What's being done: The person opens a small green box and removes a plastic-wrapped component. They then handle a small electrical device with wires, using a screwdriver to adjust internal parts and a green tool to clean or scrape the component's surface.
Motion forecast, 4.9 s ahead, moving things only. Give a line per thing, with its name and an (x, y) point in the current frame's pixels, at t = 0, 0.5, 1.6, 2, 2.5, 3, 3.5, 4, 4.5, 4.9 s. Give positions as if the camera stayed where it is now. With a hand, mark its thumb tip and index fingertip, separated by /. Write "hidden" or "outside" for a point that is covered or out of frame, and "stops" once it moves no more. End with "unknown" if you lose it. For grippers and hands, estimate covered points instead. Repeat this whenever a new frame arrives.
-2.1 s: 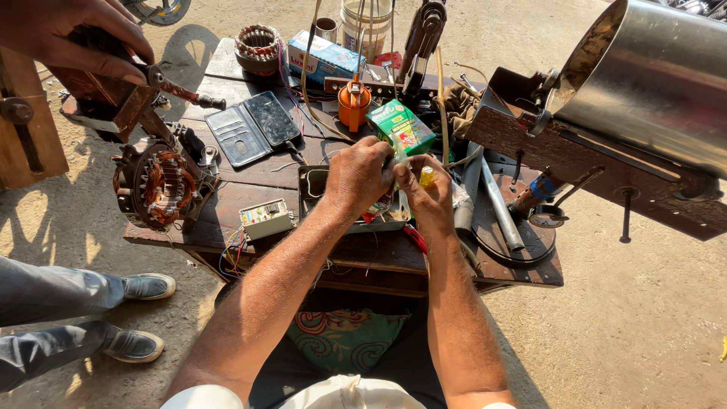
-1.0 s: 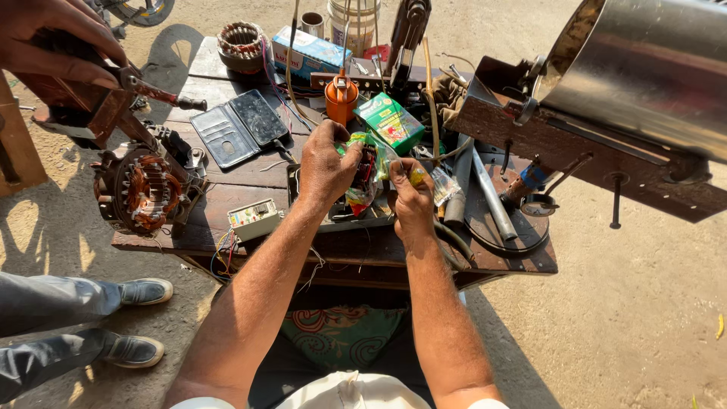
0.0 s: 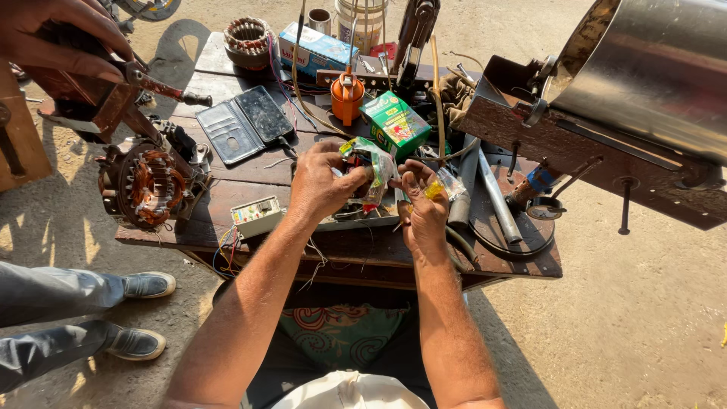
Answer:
clear plastic packet with green print: (373, 169) (376, 182) (515, 245) (459, 311) stops
red-brown relay with wires: (359, 185) (370, 184) (334, 191) (324, 166) (314, 162) (324, 158) (377, 169) (301, 210) (260, 208) (284, 217)
yellow-handled screwdriver: (434, 190) (426, 201) (555, 282) (489, 270) (351, 161) (361, 161) (435, 182) (348, 184) (403, 177) (373, 218)
left hand: (369, 173)/(351, 171) (360, 177)/(362, 173) (321, 199)/(322, 174) (317, 177)/(315, 163) (310, 178)/(306, 148) (317, 176)/(315, 137) (267, 221)/(220, 186) (287, 254)/(278, 195) (265, 227)/(246, 196) (283, 237)/(279, 210)
right hand: (408, 176)/(408, 164) (402, 200)/(392, 185) (533, 271)/(552, 266) (454, 261)/(463, 243) (332, 180)/(318, 136) (332, 171)/(330, 138) (395, 187)/(408, 156) (331, 206)/(311, 183) (363, 184)/(360, 163) (332, 227)/(337, 209)

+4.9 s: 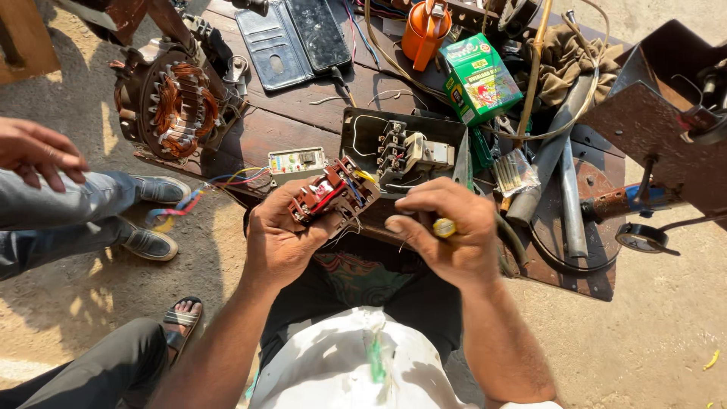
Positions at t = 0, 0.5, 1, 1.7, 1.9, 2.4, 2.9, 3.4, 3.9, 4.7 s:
red-brown relay with wires: (333, 195) (358, 211) (360, 209) (382, 211) (400, 209) (395, 214) (350, 218) (341, 216) (345, 212) (316, 229)
yellow-handled screwdriver: (443, 227) (422, 215) (444, 235) (412, 227) (436, 224) (437, 222) (406, 246) (425, 251) (434, 216) (554, 270)
left hand: (329, 222)/(327, 184) (368, 238)/(348, 189) (367, 234)/(353, 189) (381, 237)/(346, 184) (391, 276)/(357, 192) (378, 271)/(361, 189) (366, 268)/(349, 177) (361, 265)/(336, 168) (363, 261)/(335, 166) (318, 269)/(325, 186)
right hand: (389, 223)/(401, 204) (373, 218)/(383, 208) (407, 220)/(422, 219) (394, 243)/(392, 166) (422, 243)/(408, 162) (421, 242)/(404, 170) (375, 269)/(391, 186) (424, 238)/(434, 232) (432, 216)/(435, 199) (568, 295)/(531, 225)

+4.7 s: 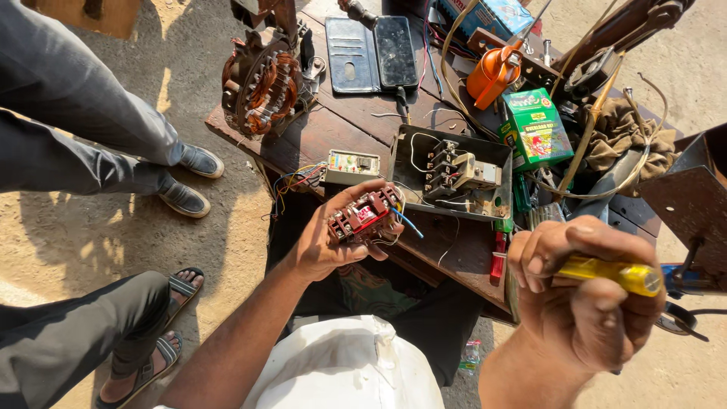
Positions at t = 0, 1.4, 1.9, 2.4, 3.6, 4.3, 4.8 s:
red-brown relay with wires: (363, 215) (346, 213) (339, 207) (362, 167) (412, 158) (407, 162) (403, 160)
yellow-handled screwdriver: (608, 274) (370, 272) (410, 266) (431, 185) (476, 120) (462, 128) (476, 135)
left hand: (361, 250)/(377, 179) (364, 245)/(341, 169) (362, 243)/(337, 168) (357, 216)/(361, 125) (402, 188)/(412, 125) (393, 194)/(409, 129) (392, 189)/(403, 127)
right hand: (618, 297)/(591, 233) (362, 270)/(348, 221) (384, 250)/(393, 218) (415, 188)/(428, 161) (448, 118)/(458, 118) (437, 127)/(445, 124) (449, 134)/(463, 112)

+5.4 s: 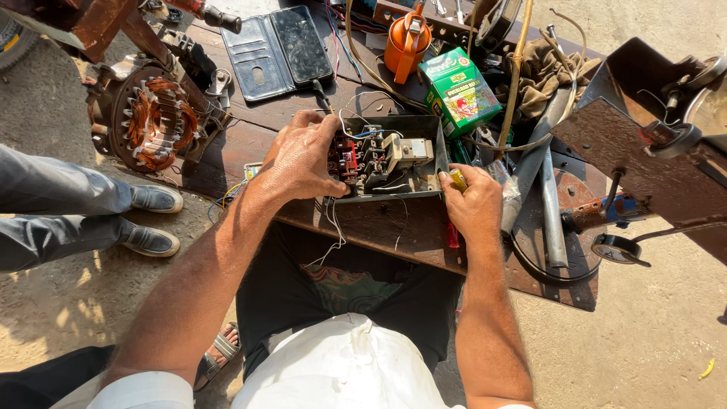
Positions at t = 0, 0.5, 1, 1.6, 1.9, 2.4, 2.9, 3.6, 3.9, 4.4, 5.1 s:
yellow-handled screwdriver: (458, 181) (456, 193) (459, 193) (457, 193) (456, 197) (458, 200) (442, 208) (421, 219) stops
green-handled screwdriver: (459, 194) (459, 194) (459, 194) (459, 194) (459, 194) (459, 194) (459, 194) (456, 174) (494, 177) (381, 147) (373, 139)
open metal starter box with contactor: (384, 158) (382, 165) (381, 165) (380, 165) (383, 162) (387, 164) (397, 155) (374, 171) stops
left hand: (340, 196)/(339, 130) (336, 194)/(341, 129) (341, 198)/(341, 131) (344, 196)/(345, 133) (343, 196)/(346, 129) (343, 194)/(343, 132) (338, 187)/(349, 118) (339, 193)/(346, 123) stops
right hand: (444, 174)/(453, 167) (444, 189)/(449, 180) (445, 186)/(449, 180) (445, 186)/(450, 180) (444, 189)/(450, 184) (442, 189)/(449, 183) (406, 232)/(424, 220) (458, 185)/(467, 163) (502, 191)/(537, 159) (386, 142)/(419, 112) (364, 142)/(395, 114)

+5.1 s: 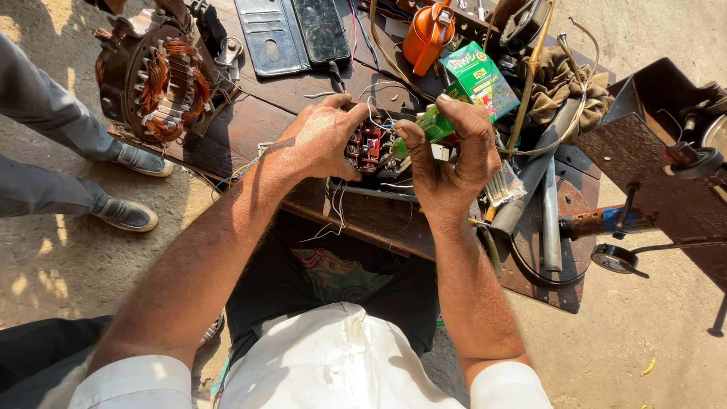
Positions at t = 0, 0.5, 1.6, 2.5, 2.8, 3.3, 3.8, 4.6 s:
green-handled screwdriver: (425, 127) (428, 122) (418, 133) (410, 140) (421, 135) (411, 141) (419, 143) (421, 135)
right hand: (400, 128)/(439, 104) (394, 124)/(437, 101) (430, 133)/(450, 112) (405, 147)/(433, 134) (403, 150)/(433, 126) (379, 162)/(424, 128) (407, 148)/(430, 128) (386, 140)/(426, 124)

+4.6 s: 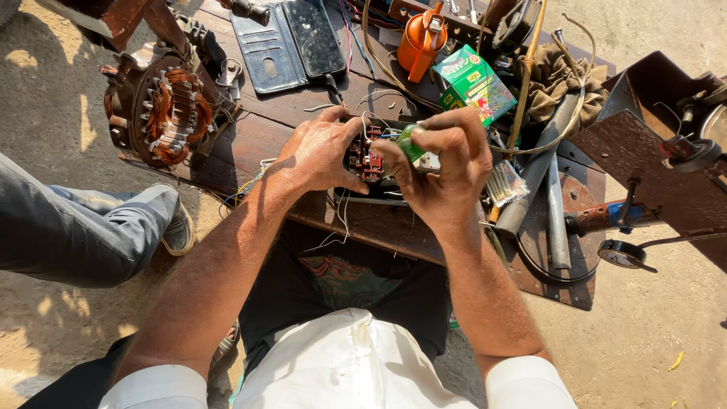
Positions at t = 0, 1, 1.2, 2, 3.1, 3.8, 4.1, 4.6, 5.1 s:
green-handled screwdriver: (408, 143) (399, 142) (401, 144) (409, 124) (411, 124) (405, 110) (406, 110) (412, 114) (402, 117)
right hand: (376, 149)/(413, 131) (388, 146)/(411, 138) (382, 151)/(407, 146) (382, 128)/(415, 114) (387, 117)/(416, 110) (394, 112)/(413, 94) (393, 115)/(418, 88) (379, 123)/(422, 95) (391, 115)/(411, 110)

